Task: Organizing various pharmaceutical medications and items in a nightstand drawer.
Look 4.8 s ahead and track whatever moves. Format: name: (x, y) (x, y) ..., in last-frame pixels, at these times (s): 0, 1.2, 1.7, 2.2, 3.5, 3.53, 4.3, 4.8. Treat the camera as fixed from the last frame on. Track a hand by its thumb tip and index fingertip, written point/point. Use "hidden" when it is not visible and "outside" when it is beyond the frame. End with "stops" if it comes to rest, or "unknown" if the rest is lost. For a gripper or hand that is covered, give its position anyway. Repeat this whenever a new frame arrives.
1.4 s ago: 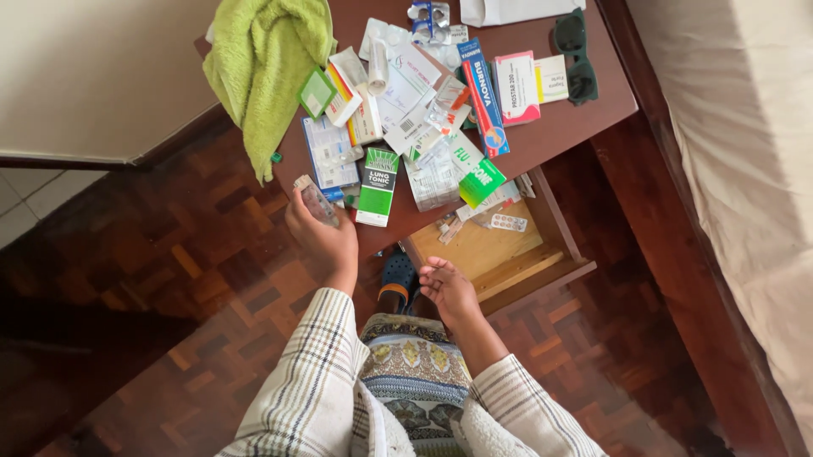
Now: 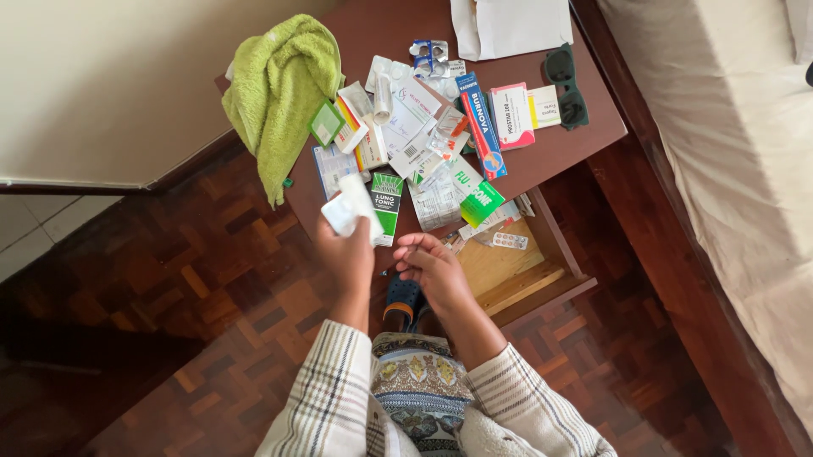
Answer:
bunch of flat medicine strips: (352, 209) (394, 155) stops
blister pack of orange pills: (509, 240) (509, 240) (481, 246) (491, 257) hidden hidden hidden (451, 255)
small clear bottle with white cap: hidden hidden hidden hidden (421, 272) (421, 271) (408, 260) (411, 262)
left hand: (359, 214)/(338, 196) (464, 235)/(468, 241) (447, 303)/(451, 299) (440, 289)/(443, 277) (431, 290)/(425, 282) (431, 290)/(426, 283) (421, 269)/(410, 266) (418, 263)/(414, 265)
right hand: (405, 253)/(402, 244) (460, 265)/(457, 256) (494, 256)/(498, 238) (492, 271)/(493, 261) (441, 276)/(452, 279) (441, 275)/(451, 278) (420, 255)/(426, 241) (440, 265)/(445, 264)

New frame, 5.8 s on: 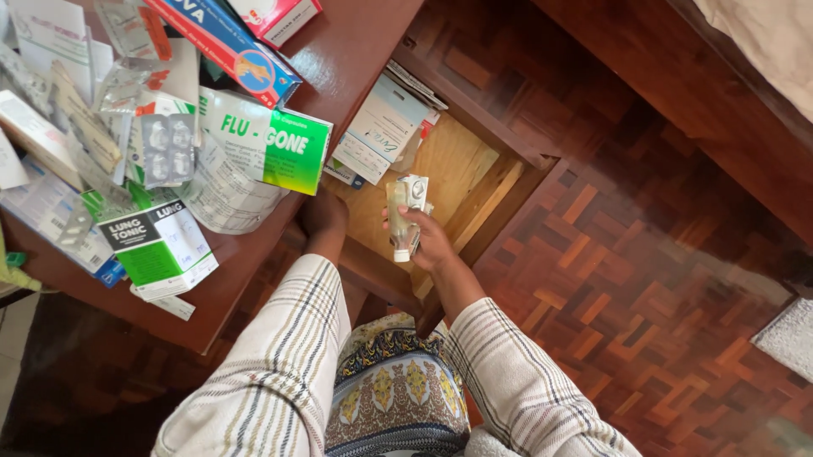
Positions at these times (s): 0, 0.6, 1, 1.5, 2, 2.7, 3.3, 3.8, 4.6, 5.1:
blister pack of orange pills: (417, 201) (419, 199) (418, 199) (414, 199) (428, 196) (444, 209) (416, 231) (254, 165) outside outside
small clear bottle with white cap: (399, 221) (400, 219) (399, 219) (394, 221) (405, 216) (423, 232) (400, 280) (233, 238) (42, 33) (30, 9)
white and blue box with green triangle: (343, 174) (343, 174) (343, 174) (340, 184) (361, 190) (369, 225) (310, 270) outside outside outside
left hand: (337, 198)/(322, 192) (346, 214)/(333, 204) (330, 202)/(313, 194) (320, 190)/(309, 181) (351, 206)/(344, 176) (381, 252)/(347, 229) (340, 325)/(285, 282) outside outside outside
right hand: (404, 209)/(390, 201) (406, 207)/(393, 201) (404, 207)/(391, 201) (399, 208)/(388, 200) (410, 204)/(401, 199) (428, 222)/(411, 209) (382, 293)/(374, 260) (80, 286)/(99, 242) outside outside

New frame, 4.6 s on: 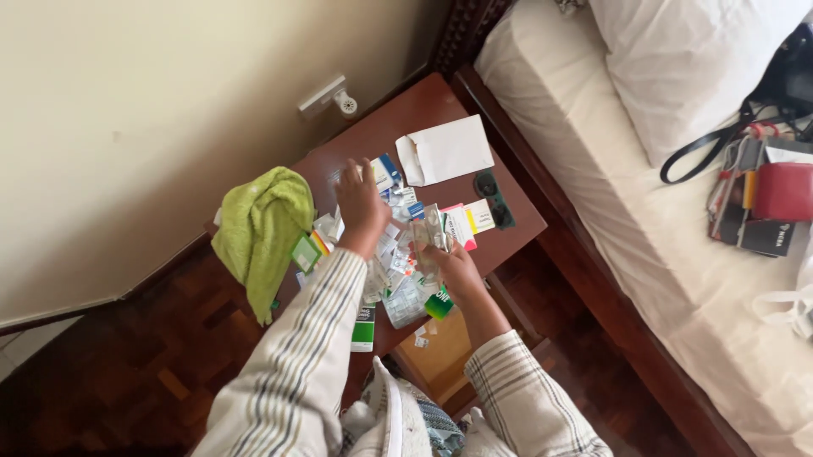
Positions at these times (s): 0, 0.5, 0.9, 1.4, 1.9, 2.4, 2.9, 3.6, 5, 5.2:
blister pack of orange pills: (436, 226) (422, 206) (448, 190) (443, 200) (441, 211) (439, 221) stops
small clear bottle with white cap: (424, 245) (406, 230) (388, 237) (395, 235) (411, 231) (471, 196) (451, 209) stops
white and blue box with green triangle: (381, 174) (402, 213) stops
left hand: (372, 200)/(359, 163) (400, 210)/(407, 216) (373, 196)/(394, 203) (381, 198)/(414, 194) (386, 208)/(419, 196) (418, 260)/(447, 261) (420, 265)/(442, 264) (432, 367)/(428, 367) (414, 312)/(408, 311) (408, 320)/(402, 319)
right hand: (424, 245)/(418, 236) (424, 222)/(415, 213) (446, 196)/(459, 176) (436, 227)/(443, 208) (425, 258)/(434, 247) (481, 198)/(488, 181) (475, 208)/(493, 176) (450, 350)/(453, 343) (459, 296)/(461, 294) (451, 291)/(450, 294)

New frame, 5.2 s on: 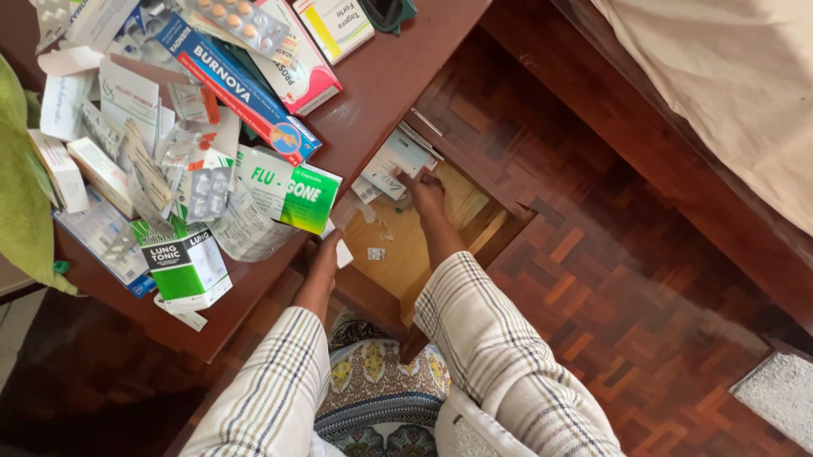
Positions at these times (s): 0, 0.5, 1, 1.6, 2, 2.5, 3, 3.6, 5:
white and pale blue Evra box: (400, 161) (397, 161) (394, 163) (401, 196) (411, 253) (401, 275) (412, 283) (461, 189) outside
long white and red medicine box: (337, 244) (341, 248) (341, 253) (344, 254) (343, 249) (374, 232) (378, 236) (366, 297) (145, 29)
left hand: (339, 230)/(335, 229) (346, 238)/(342, 237) (346, 242)/(342, 242) (354, 246)/(343, 240) (337, 245)/(363, 241) (355, 228)/(394, 227) (385, 247)/(396, 240) (370, 297)/(380, 273) (201, 67)/(124, 45)
right hand: (398, 171)/(404, 176) (391, 170)/(396, 169) (390, 169)/(403, 173) (416, 211)/(416, 204) (426, 270)/(418, 254) (416, 297)/(417, 271) (428, 306)/(418, 282) (476, 227)/(459, 208) (388, 148)/(404, 140)

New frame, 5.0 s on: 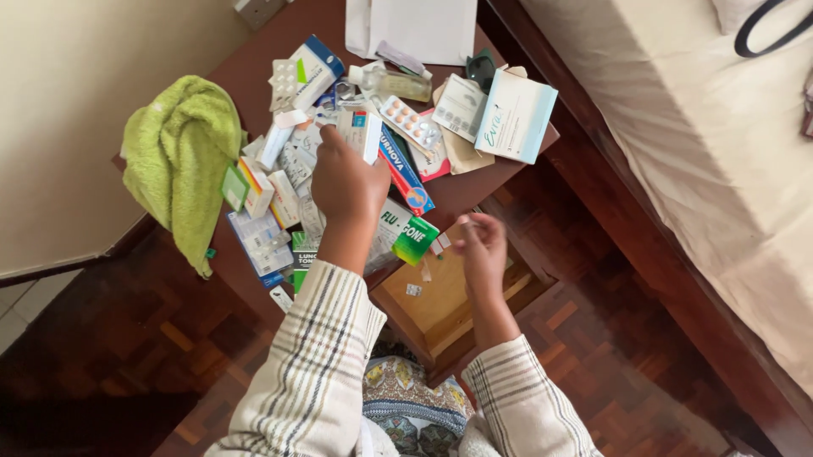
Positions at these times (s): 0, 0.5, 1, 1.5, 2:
white and pale blue Evra box: (516, 117) (526, 109) (526, 113) (413, 86) (415, 87)
left hand: (374, 154)/(336, 135) (385, 159)/(318, 126) (382, 162)/(324, 132) (382, 166)/(329, 131) (443, 241)/(449, 227)
right hand: (467, 220)/(474, 215) (480, 127)/(549, 97) (493, 152)/(547, 111) (388, 136)/(426, 85) (492, 218)/(500, 218)

